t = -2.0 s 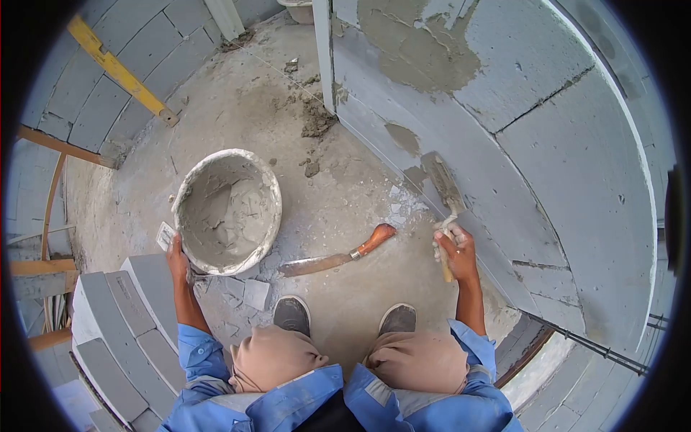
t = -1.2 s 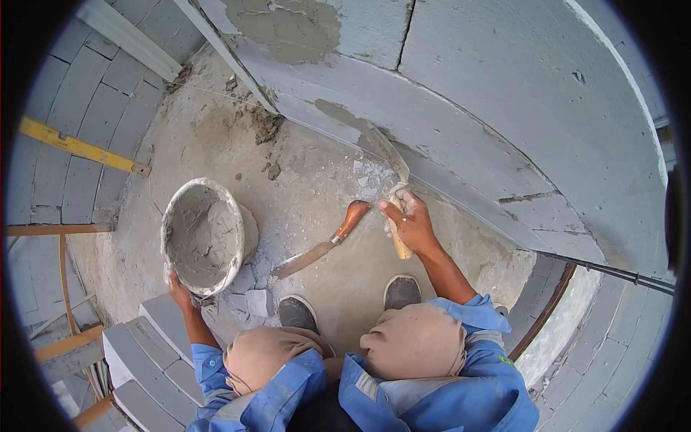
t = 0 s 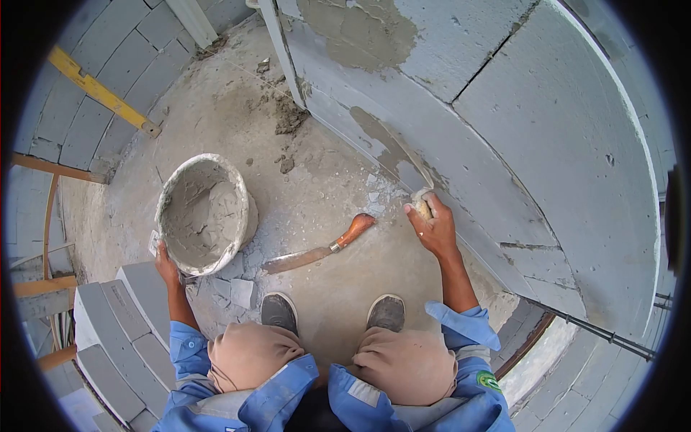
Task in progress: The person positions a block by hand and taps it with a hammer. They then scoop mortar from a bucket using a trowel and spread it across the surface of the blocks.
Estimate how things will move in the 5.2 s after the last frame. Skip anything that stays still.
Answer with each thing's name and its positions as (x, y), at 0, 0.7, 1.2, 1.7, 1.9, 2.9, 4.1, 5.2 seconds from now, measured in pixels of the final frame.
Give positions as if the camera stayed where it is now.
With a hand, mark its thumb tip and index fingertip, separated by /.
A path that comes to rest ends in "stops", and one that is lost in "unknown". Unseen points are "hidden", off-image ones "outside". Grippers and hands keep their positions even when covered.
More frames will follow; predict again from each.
white mortar bucket: (204, 215) (206, 214) (203, 214) (202, 213) (201, 214) (201, 214) (208, 212) (237, 218)
mortar trowel with pale wooden handle: (417, 178) (438, 228) (448, 202) (487, 243) (426, 219) (462, 250) (392, 177) (257, 174)
left hand: (159, 241)/(166, 239) (161, 241)/(168, 240) (159, 242)/(165, 239) (158, 241)/(163, 238) (158, 239)/(163, 236) (158, 240)/(162, 237) (160, 240)/(164, 237) (203, 225)/(199, 207)
right hand: (406, 208)/(417, 203) (427, 250)/(437, 247) (433, 229)/(440, 226) (465, 268)/(471, 271) (429, 250)/(438, 248) (464, 275)/(470, 278) (390, 204)/(400, 196) (286, 205)/(285, 192)

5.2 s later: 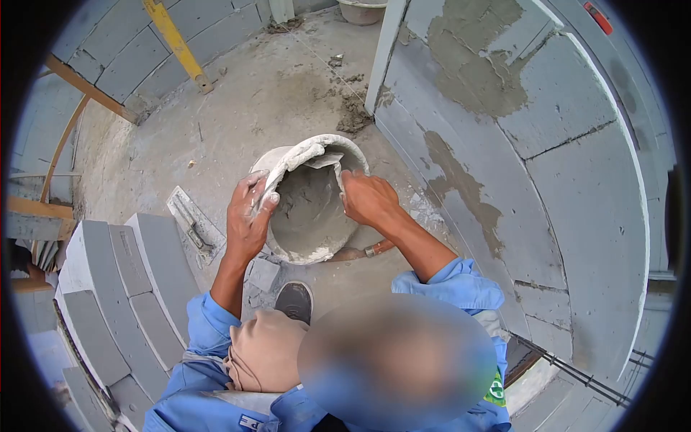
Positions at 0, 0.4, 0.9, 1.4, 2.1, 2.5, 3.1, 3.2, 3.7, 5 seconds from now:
white mortar bucket: (310, 200) (315, 192) (293, 186) (296, 185) (303, 183) (303, 184) (284, 186) (281, 189) (277, 188) (316, 186)
mortar trowel with pale wooden handle: (330, 163) (344, 187) (452, 187) (444, 148) (430, 146) (427, 158) (431, 180) (430, 165) (415, 130) (342, 183)
left hand: (273, 196)/(269, 177) (289, 188)/(285, 171) (235, 187)/(233, 178) (245, 188)/(243, 176) (264, 186)/(261, 173) (253, 187)/(250, 175) (226, 201)/(225, 193) (224, 204)/(224, 198) (225, 203)/(224, 197) (283, 173)/(285, 158)
right hand: (352, 201)/(353, 189) (366, 223)/(371, 205) (435, 214)/(438, 213) (426, 176)/(437, 172) (417, 176)/(422, 174) (423, 173)/(420, 182) (430, 209)/(443, 208) (428, 193)/(440, 193) (416, 148)/(419, 161) (361, 213)/(367, 199)

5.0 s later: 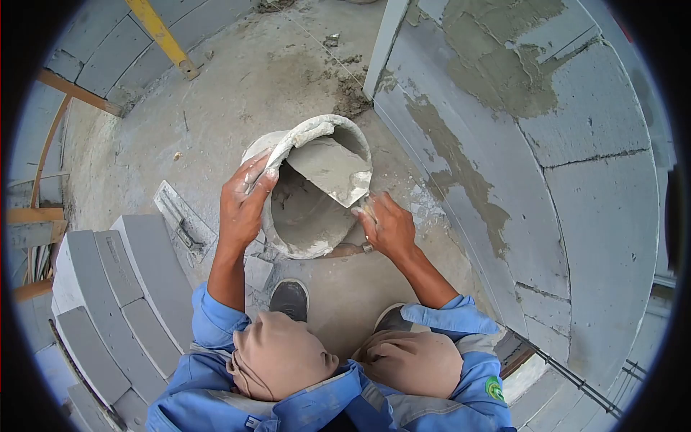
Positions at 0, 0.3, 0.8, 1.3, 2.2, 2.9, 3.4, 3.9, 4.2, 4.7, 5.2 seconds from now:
white mortar bucket: (310, 188) (280, 175) (273, 179) (270, 183) hidden (307, 189) (317, 193) (308, 210) (305, 191) (311, 192) (259, 165)
mortar trowel with pale wooden handle: (339, 179) (412, 136) (401, 145) (438, 160) (438, 119) (522, 199) (489, 260) (351, 213) (331, 178) (345, 177) (538, 225)
left hand: (271, 175)/(273, 155) (213, 167)/(218, 157) (202, 186)/(206, 177) (204, 202)/(207, 192) unknown
right hand: (360, 213)/(367, 197) (401, 160)/(403, 163) (390, 164)/(392, 171) (417, 181)/(415, 188) (410, 143)/(419, 148) (498, 227)/(490, 225) (465, 288)/(465, 287) (374, 251)/(385, 237) (356, 214)/(364, 203) (365, 217)/(378, 208) (515, 272)/(507, 261)

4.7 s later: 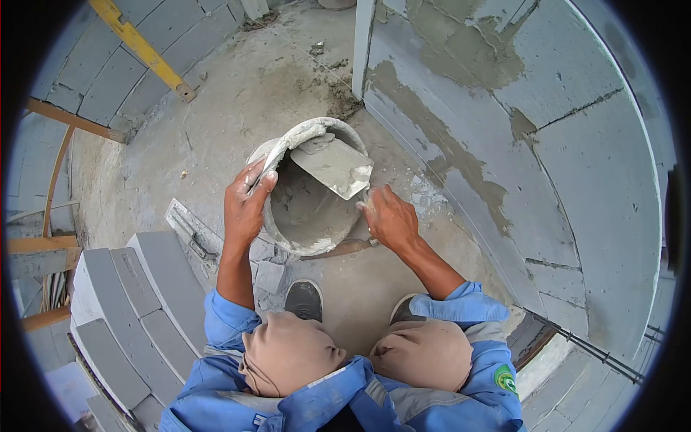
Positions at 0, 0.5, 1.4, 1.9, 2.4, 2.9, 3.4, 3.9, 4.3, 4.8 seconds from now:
white mortar bucket: (309, 188) (262, 173) (250, 183) (252, 183) (252, 183) stops
mortar trowel with pale wooden handle: (341, 173) (534, 195) (600, 156) (600, 149) (561, 179) (636, 134) (605, 142) (552, 154) (477, 104) (582, 73)
left hand: (272, 176)/(270, 161) (199, 181)/(203, 176) (194, 209)/(201, 202) (196, 209)/(203, 201) (196, 209)/(203, 201) (199, 208)/(206, 203) stops
right hand: (365, 208)/(376, 199) (517, 243)/(509, 234) (586, 224)/(577, 228) (591, 223)/(575, 211) (559, 239)/(555, 235) (638, 211)/(613, 200) (602, 209)/(576, 198) (533, 200)/(522, 202) (465, 151)/(478, 160) (573, 128)/(549, 129)

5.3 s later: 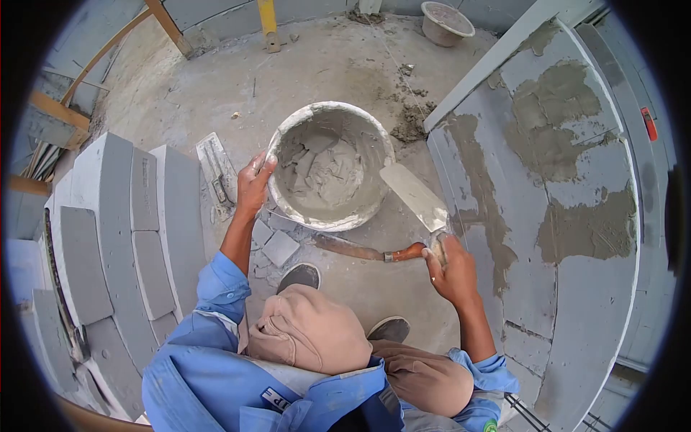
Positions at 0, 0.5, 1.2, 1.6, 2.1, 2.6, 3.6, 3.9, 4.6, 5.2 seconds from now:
white mortar bucket: (329, 166) (368, 189) (316, 159) (315, 159) (316, 159) (318, 160) (297, 149) (300, 149) (295, 147) (290, 146)
mortar trowel with pale wooden handle: (422, 206) (372, 163) (586, 187) (553, 236) (637, 200) (536, 205) (546, 338) (519, 306) (529, 355) (505, 347)
left hand: (272, 160)/(270, 152) (336, 183)/(335, 162) (256, 154)/(262, 158) (252, 158)/(257, 160) (252, 158)/(258, 161) (253, 157)/(260, 162) (242, 147)/(243, 147) (248, 146)/(248, 147) (245, 146)/(242, 148) (239, 145)/(239, 150)
right hand: (430, 253)/(440, 245) (389, 196)/(391, 187) (553, 223)/(549, 214) (533, 268)/(528, 258) (598, 230)/(599, 224) (518, 245)/(534, 241) (527, 356)/(521, 351) (504, 328)/(509, 326) (514, 359)/(521, 355) (498, 364)/(493, 368)

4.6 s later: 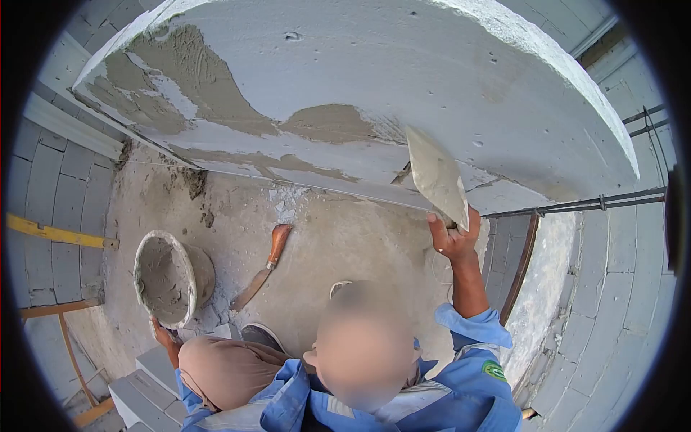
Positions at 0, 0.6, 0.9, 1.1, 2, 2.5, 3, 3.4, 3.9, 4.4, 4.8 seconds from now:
mortar trowel with pale wooden handle: (442, 186) (437, 196) (462, 222) (422, 216) (382, 205) (416, 220) (451, 195) (411, 205) (479, 193) (226, 242) (180, 239)
left hand: (152, 315)/(157, 314) (151, 317)/(159, 317) (153, 316)/(160, 318) (153, 317)/(158, 319) (153, 320)/(153, 315) (153, 320)/(156, 317) (154, 319)/(157, 318) (153, 318)/(157, 318) (156, 321)/(158, 318) (151, 292)/(146, 283) (153, 278)/(151, 267)
right hand: (425, 214)/(430, 199) (448, 220)/(455, 225) (462, 251)/(472, 255) (429, 241)/(443, 241) (397, 227)/(410, 220) (428, 235)/(438, 230) (445, 223)/(461, 232) (418, 227)/(432, 227) (466, 228)/(480, 235) (260, 261)/(262, 248) (201, 250)/(200, 243)

